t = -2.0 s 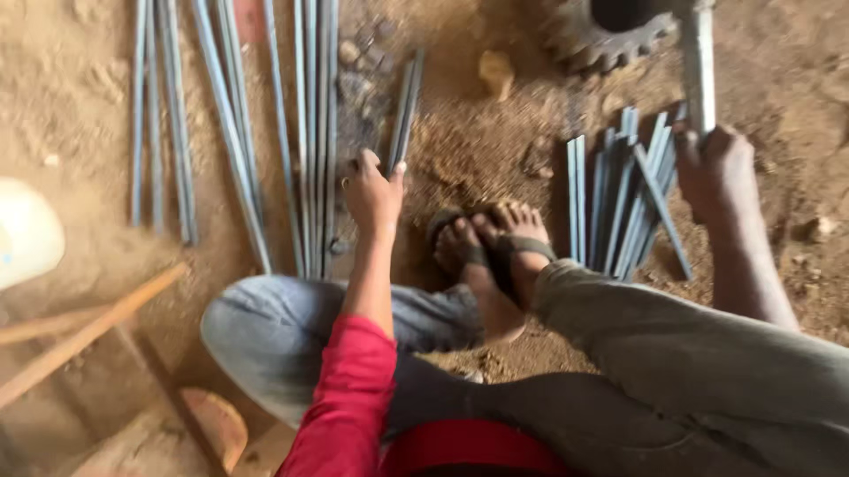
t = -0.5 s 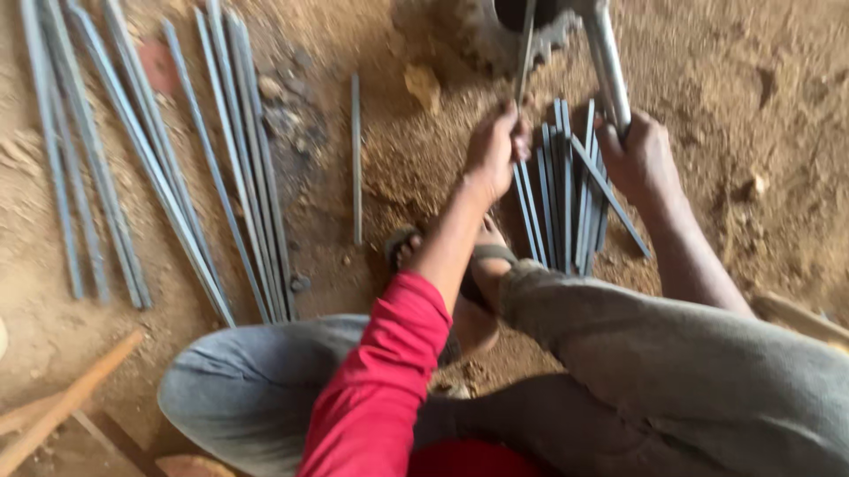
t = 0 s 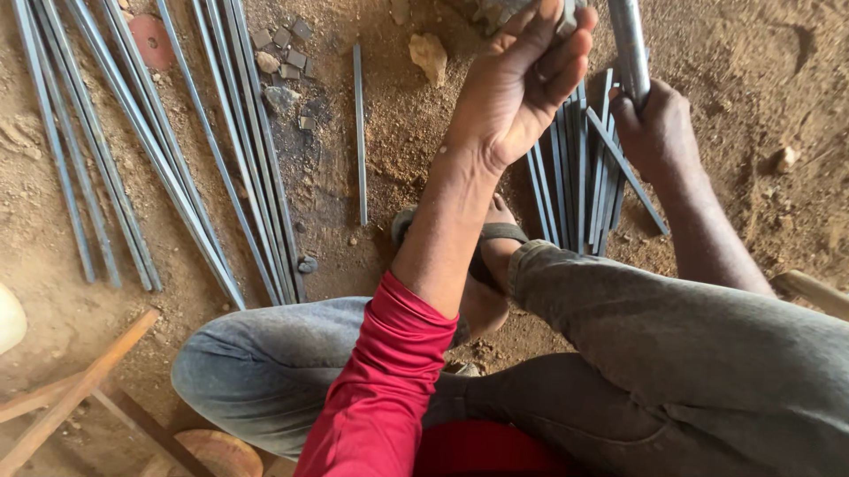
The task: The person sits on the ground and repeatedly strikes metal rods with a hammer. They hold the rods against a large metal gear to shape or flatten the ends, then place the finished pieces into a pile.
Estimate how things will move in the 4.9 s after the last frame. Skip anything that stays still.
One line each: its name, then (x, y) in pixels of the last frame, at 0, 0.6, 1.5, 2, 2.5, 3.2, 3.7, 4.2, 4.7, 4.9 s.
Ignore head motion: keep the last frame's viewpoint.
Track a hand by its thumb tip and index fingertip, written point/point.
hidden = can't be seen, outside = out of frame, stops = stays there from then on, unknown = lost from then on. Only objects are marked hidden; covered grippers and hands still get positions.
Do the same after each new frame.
metal-handled hammer: (629, 40) (630, 69) (627, 83) (607, 70) (575, 60) (581, 55) (572, 57) (576, 77) (572, 86) (570, 91)
short square steel rod: (568, 16) hidden hidden (523, 25) (516, 20) (515, 15) (505, 58) (523, 55) (513, 62) (510, 65)
left hand: (541, 22)/(563, 3) (544, 38)/(553, 44) (547, 52)/(558, 64) (510, 58)/(498, 64) (514, 26)/(487, 37) (503, 47)/(492, 87) (481, 114)/(472, 147) (507, 107)/(513, 99) (512, 52)/(525, 50) (518, 54)/(528, 57)
right hand: (623, 97)/(629, 110) (620, 111)/(629, 118) (617, 120)/(626, 127) (601, 137)/(601, 148) (581, 115)/(583, 120) (577, 105)/(584, 113) (582, 107)/(585, 123) (575, 134)/(578, 147) (562, 123)/(568, 134) (562, 125)/(568, 137)

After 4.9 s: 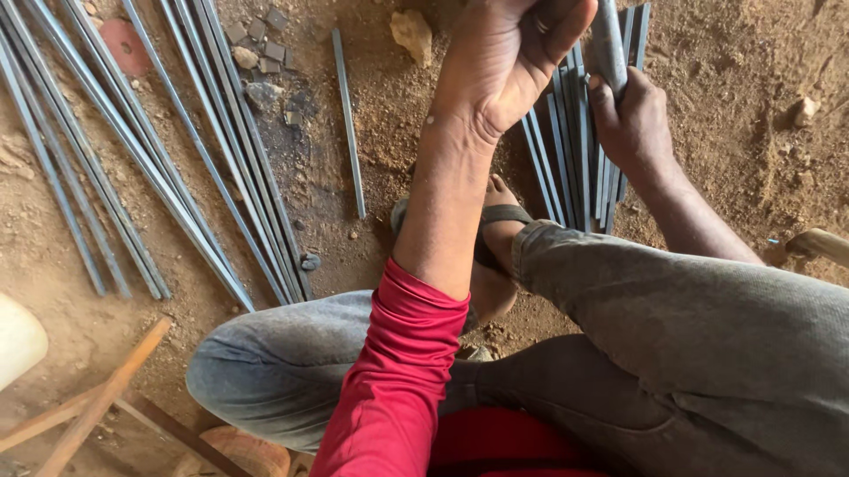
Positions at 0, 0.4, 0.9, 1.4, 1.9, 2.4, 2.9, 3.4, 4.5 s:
metal-handled hammer: (606, 32) (612, 6) (675, 9) outside (605, 15) (610, 38) (613, 38) (697, 12) outside
short square steel rod: (527, 1) (517, 10) outside outside outside outside outside outside hidden
left hand: outside (504, 44)/(522, 68) (482, 67)/(483, 92) (477, 84)/(475, 111) (501, 55)/(519, 45) outside/(549, 2) (534, 14)/(548, 30) (475, 77)/(465, 113) (554, 187)/(540, 180)
right hand: (597, 79)/(605, 94) (616, 81)/(609, 88) (660, 23)/(650, 47) outside/(651, 18) (603, 89)/(598, 110) (603, 85)/(609, 110) (608, 86)/(608, 109) (653, 72)/(641, 82) (631, 63)/(614, 58)

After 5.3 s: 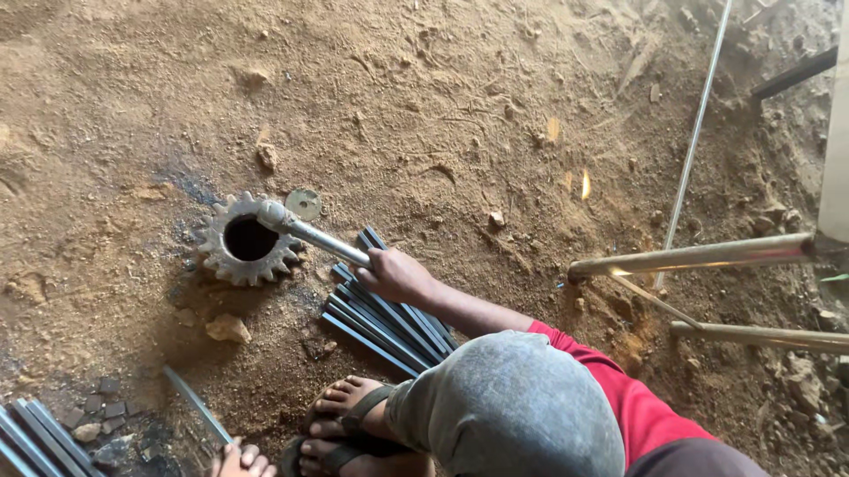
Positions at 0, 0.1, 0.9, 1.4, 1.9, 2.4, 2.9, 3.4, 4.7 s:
metal-handled hammer: (326, 241) (326, 241) (328, 233) (320, 192) (310, 180) (296, 177) (286, 181) (299, 182) (342, 261)
short square steel rod: (207, 415) (223, 404) (206, 268) (232, 264) (229, 272) (222, 267) (221, 275) (218, 276) hidden
left hand: (229, 428)/(244, 418) (241, 422)/(250, 410) (258, 290)/(274, 279) (271, 304)/(292, 306) (265, 299)/(292, 311) (259, 295)/(286, 308) (252, 303)/(282, 314) (253, 306)/(277, 319) (242, 279)/(255, 273)
right hand: (355, 270)/(369, 270) (359, 268)/(369, 268) (354, 265)/(368, 269) (345, 241)/(357, 247) (340, 218)/(348, 231) (328, 207)/(345, 227) (320, 200)/(341, 214) (320, 200)/(340, 211) (366, 288)/(383, 293)

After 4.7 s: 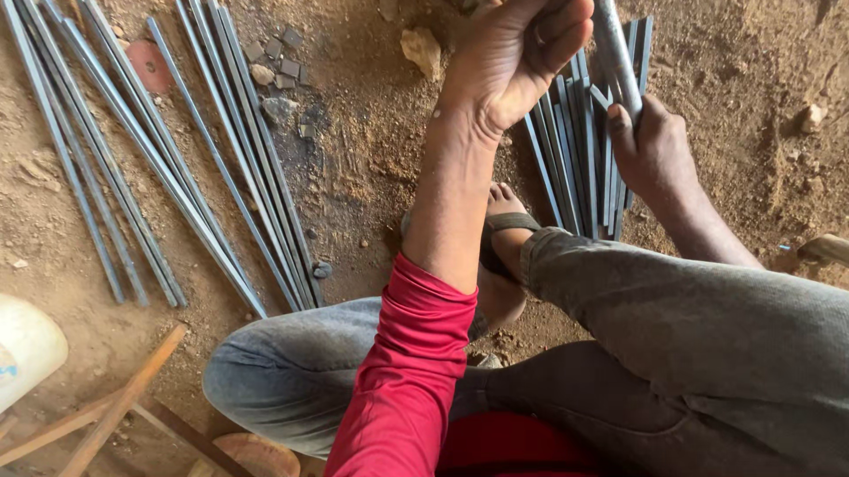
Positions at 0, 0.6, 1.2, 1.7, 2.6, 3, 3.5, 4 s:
metal-handled hammer: (614, 50) (610, 51) (756, 39) (788, 54) outside (594, 20) (600, 26) (613, 24)
left hand: outside (536, 1)/outside outside outside (487, 5)/(484, 21) (496, 2)/outside outside (519, 10)/(538, 41)
right hand: (617, 109)/(625, 128) (616, 108)/(621, 130) (698, 114)/(664, 107) (705, 96)/(673, 88) (643, 44)/(641, 68) (605, 86)/(607, 108) (605, 88)/(609, 109) (619, 91)/(614, 120)

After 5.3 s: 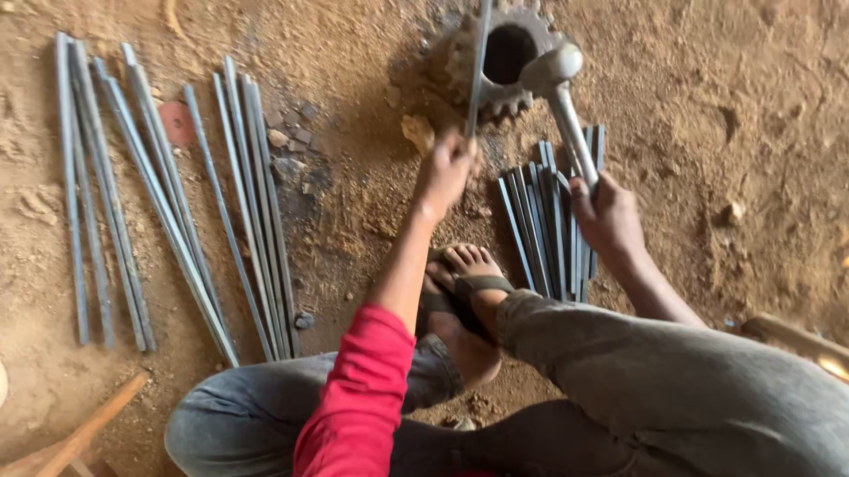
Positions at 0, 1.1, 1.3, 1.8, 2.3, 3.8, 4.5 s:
metal-handled hammer: (570, 127) (571, 145) (571, 144) (620, 121) (638, 80) (573, 133) (572, 140)
short square steel rod: (479, 69) (503, 110) (500, 119) (504, 84) (505, 80) (518, 89) (532, 107)
left hand: (475, 144)/(478, 147) (491, 91)/(498, 94) (484, 94)/(503, 103) (488, 111)/(509, 121) (486, 118)/(504, 135) (508, 103)/(533, 90) (515, 93)/(530, 93)
right hand: (579, 178)/(585, 192) (572, 191)/(579, 207) (573, 196)/(581, 209) (607, 183)/(602, 193) (624, 137)/(621, 156) (577, 187)/(578, 195) (572, 186)/(578, 200)

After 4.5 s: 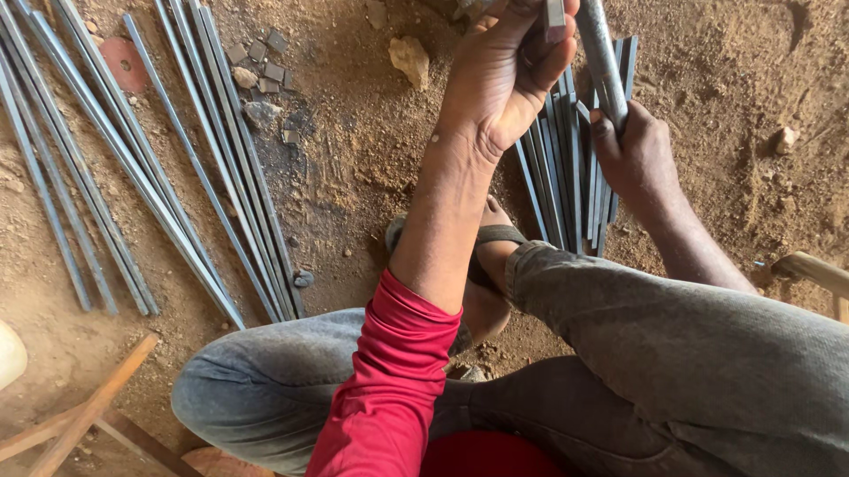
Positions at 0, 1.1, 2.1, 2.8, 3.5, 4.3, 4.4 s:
metal-handled hammer: (600, 56) outside (599, 63) (598, 69) (733, 55) outside outside
short square steel rod: (554, 13) outside (556, 11) (527, 9) (509, 8) (500, 6) (497, 14)
left hand: outside (482, 74)/(493, 89) (531, 36)/outside (530, 6)/(542, 10) (492, 64)/(483, 105) (478, 94)/(471, 132) (476, 95)/(472, 128)
right hand: (597, 116)/(603, 131) (668, 34)/(663, 64) (596, 121)/(609, 134) (593, 118)/(603, 136) (668, 113)/(649, 117) (692, 16)/(670, 38) (702, 16)/(672, 31)

